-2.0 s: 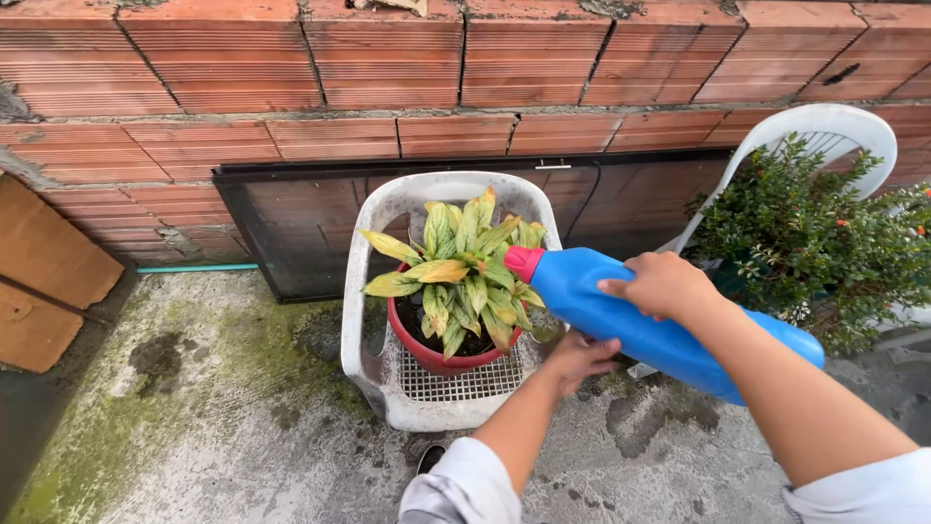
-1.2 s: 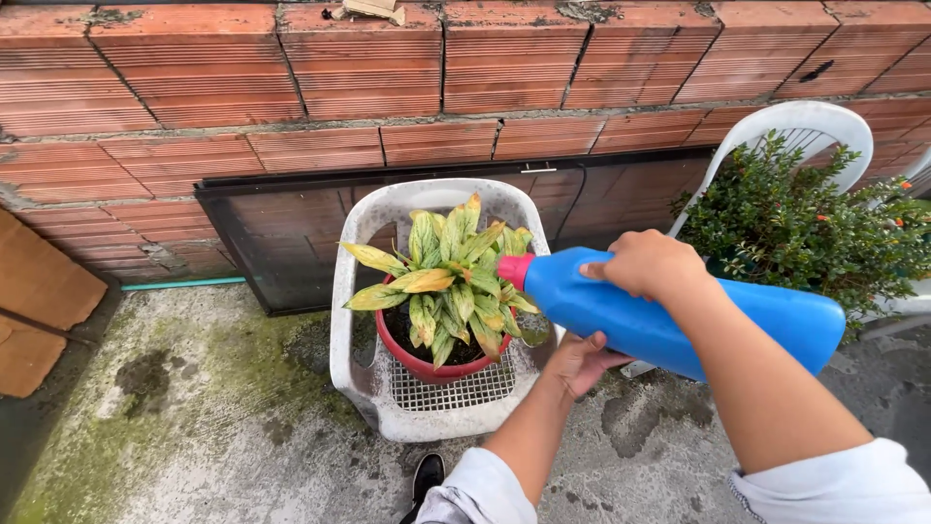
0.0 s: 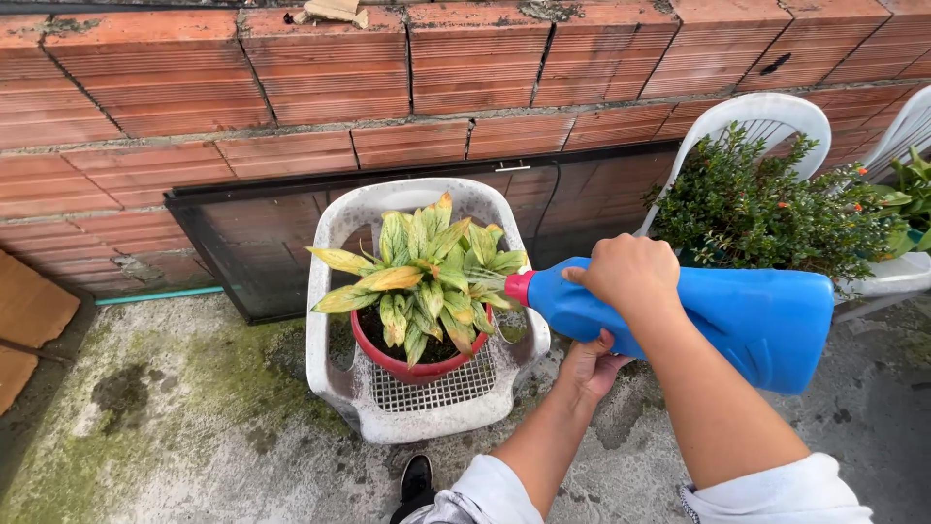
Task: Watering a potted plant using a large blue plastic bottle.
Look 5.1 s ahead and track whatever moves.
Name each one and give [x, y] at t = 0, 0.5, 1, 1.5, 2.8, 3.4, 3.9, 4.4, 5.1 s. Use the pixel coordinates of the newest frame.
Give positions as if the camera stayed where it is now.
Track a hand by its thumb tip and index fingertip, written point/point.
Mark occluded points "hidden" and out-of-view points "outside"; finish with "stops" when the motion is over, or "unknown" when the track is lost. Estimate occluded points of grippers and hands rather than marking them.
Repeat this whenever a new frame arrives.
large blue plastic bottle with pink cap: [676, 316] [630, 356] [636, 392] [599, 384] [598, 353] [676, 290] [656, 273] [682, 267] [723, 281]
left hand: [609, 330]/[608, 306] [567, 374]/[568, 348] [566, 396]/[578, 373] [528, 388]/[543, 361] [559, 356]/[565, 316] [601, 306]/[597, 283] [587, 296]/[575, 275] [595, 272]/[586, 252] [637, 283]/[635, 268]
right hand: [564, 276]/[610, 271] [516, 336]/[558, 321] [512, 350]/[551, 338] [476, 339]/[517, 330] [584, 284]/[608, 320] [575, 245]/[618, 243] [593, 288]/[600, 229] [599, 264]/[616, 210] [639, 271]/[663, 221]

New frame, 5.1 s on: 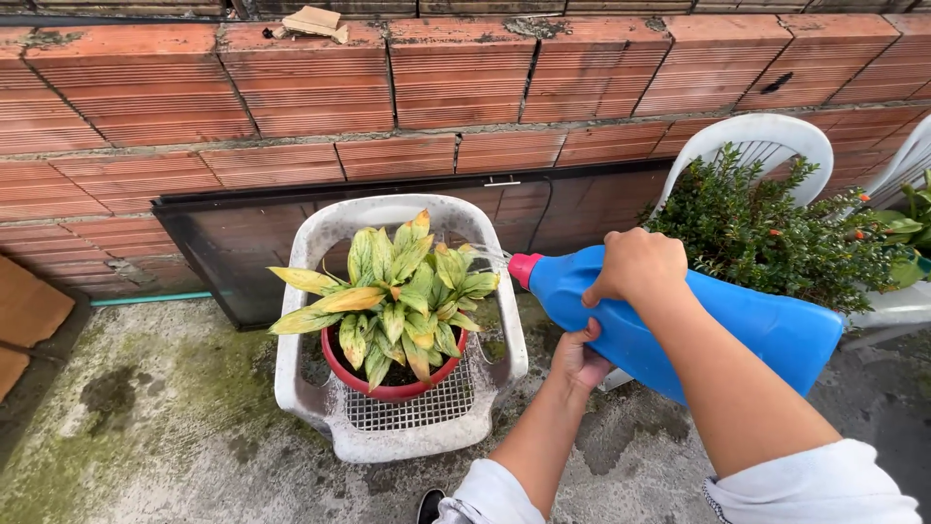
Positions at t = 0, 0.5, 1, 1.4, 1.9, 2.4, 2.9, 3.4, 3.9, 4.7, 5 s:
large blue plastic bottle with pink cap: [681, 323] [602, 291] [549, 305] [615, 320] [620, 338] [559, 312] [587, 294] [589, 285] [610, 293] [651, 335] [610, 349]
left hand: [596, 319]/[601, 301] [526, 306]/[522, 284] [486, 335]/[486, 309] [543, 345]/[547, 323] [573, 340]/[560, 308] [539, 346]/[503, 272] [543, 317]/[527, 284] [528, 313]/[527, 286] [542, 303]/[543, 281] [578, 350]/[582, 323] [540, 364]/[538, 337]
right hand: [588, 310]/[618, 258] [513, 305]/[527, 245] [469, 336]/[472, 280] [531, 346]/[537, 291] [583, 328]/[604, 267] [570, 320]/[566, 286] [537, 294]/[550, 236] [517, 305]/[521, 242] [532, 291]/[543, 233] [571, 345]/[575, 282] [524, 366]/[527, 300]

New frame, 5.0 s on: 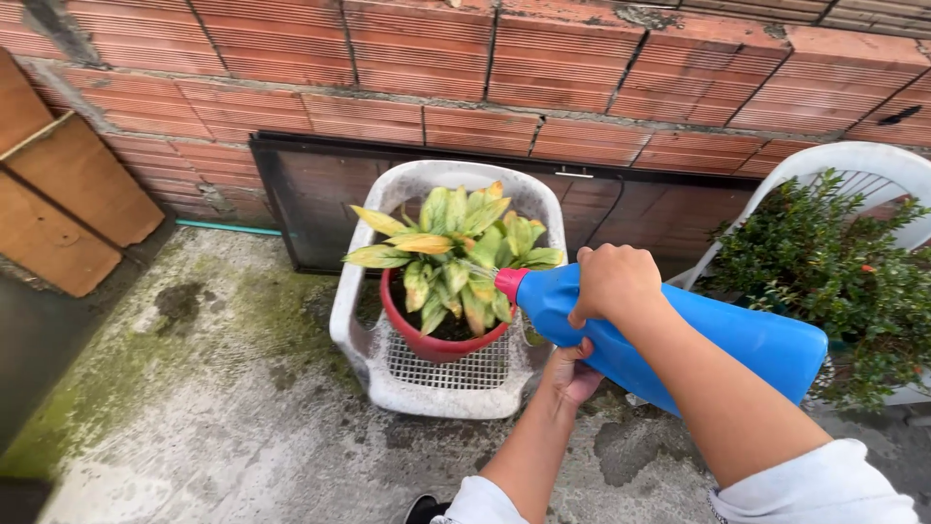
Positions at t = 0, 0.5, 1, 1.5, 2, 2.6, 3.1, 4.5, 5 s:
large blue plastic bottle with pink cap: [666, 335] [613, 384] [641, 445] [604, 396] [685, 341] [632, 318] [616, 305] [602, 245] [632, 270]
left hand: [589, 339]/[588, 317] [539, 379]/[555, 350] [561, 422]/[584, 395] [529, 381]/[550, 356] [602, 325]/[611, 301] [577, 308]/[553, 262] [464, 294]/[485, 284] [433, 249]/[442, 250] [427, 248]/[439, 250]
right hand: [580, 331]/[593, 270] [521, 368]/[548, 310] [543, 415]/[579, 358] [510, 373]/[545, 319] [591, 312]/[628, 257] [633, 308]/[654, 303] [592, 296]/[627, 262] [519, 273]/[535, 234] [557, 299]/[566, 272]

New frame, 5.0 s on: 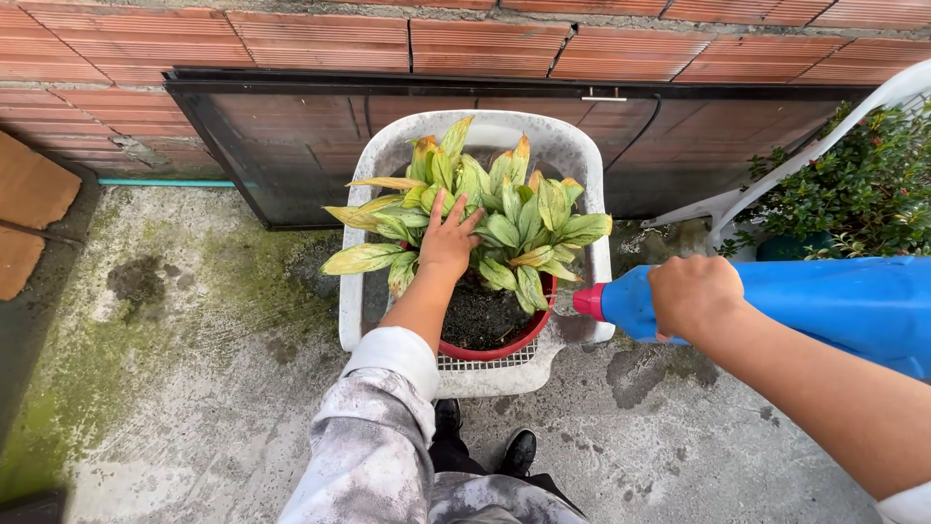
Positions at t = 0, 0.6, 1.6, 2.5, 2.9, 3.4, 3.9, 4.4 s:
large blue plastic bottle with pink cap: [778, 306] [714, 283] [733, 303] [636, 327] [709, 344] [676, 322] [704, 309] [738, 308]
left hand: [462, 248]/[474, 245] [454, 269]/[469, 247] [450, 264]/[472, 249] [452, 260]/[469, 252] [452, 259]/[470, 251] [454, 258]/[469, 253] [460, 258]/[470, 253] [451, 259]/[468, 255]
right hand: [667, 338]/[671, 298] [591, 330]/[589, 291] [610, 339]/[611, 297] [615, 347]/[647, 304] [626, 368]/[652, 327] [577, 352]/[590, 314] [598, 331]/[601, 305] [622, 331]/[628, 303]

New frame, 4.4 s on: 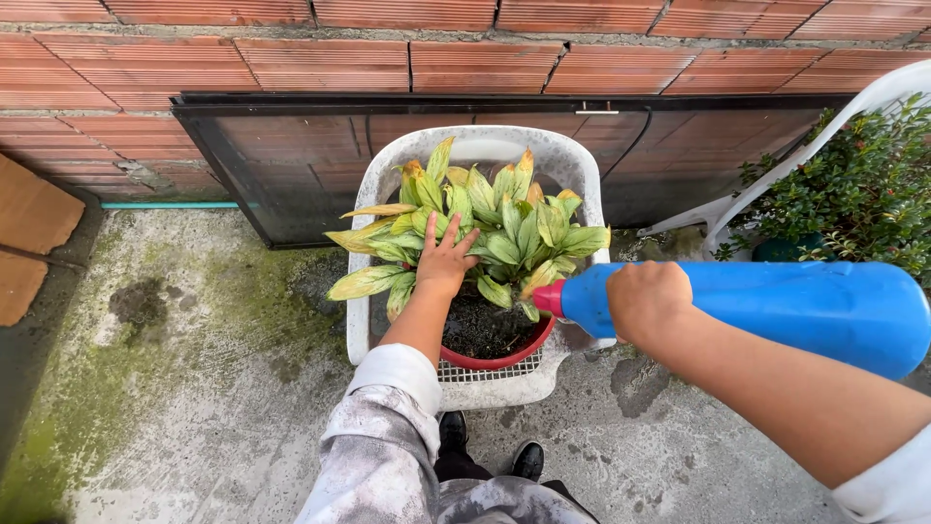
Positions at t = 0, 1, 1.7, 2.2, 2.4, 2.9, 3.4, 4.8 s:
large blue plastic bottle with pink cap: [742, 310] [605, 276] [708, 306] [822, 224] [824, 192] [851, 140] [873, 141] [713, 294]
left hand: [457, 270]/[474, 266] [461, 281]/[481, 272] [461, 272]/[409, 230] [461, 254]/[432, 264] [500, 251]/[476, 222] [536, 263]/[547, 222] [488, 268]/[531, 231] [571, 264]/[592, 219]
right hand: [629, 336]/[634, 308] [602, 263]/[620, 271] [668, 298]/[688, 288] [680, 276]/[710, 237] [677, 271]/[700, 229] [686, 251]/[713, 225] [718, 252]/[739, 225] [707, 268]/[715, 267]

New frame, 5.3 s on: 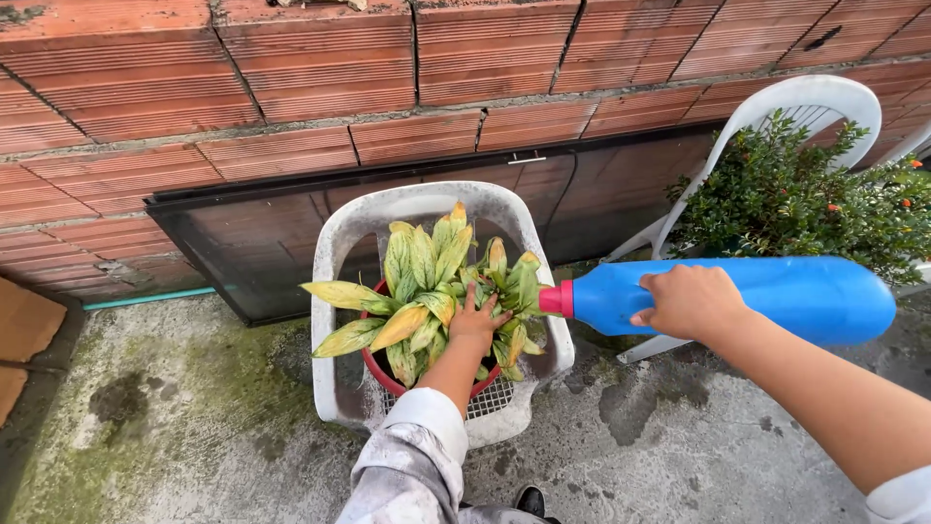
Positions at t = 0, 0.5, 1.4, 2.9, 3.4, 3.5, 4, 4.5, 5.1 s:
large blue plastic bottle with pink cap: [724, 300] [703, 240] [682, 224] [631, 244] [582, 183] [593, 184] [641, 189] [601, 244] [563, 295]
left hand: [481, 337]/[513, 313] [470, 336]/[502, 310] [455, 325]/[480, 300] [438, 346]/[425, 286] [434, 345]/[422, 286] unknown
right hand: [633, 323]/[657, 297] [605, 299]/[619, 271] [590, 311]/[603, 291] [534, 266]/[557, 238] [495, 236]/[510, 213] [504, 236]/[519, 212] [545, 247]/[561, 224] [514, 278]/[539, 249] [568, 260]/[577, 269]

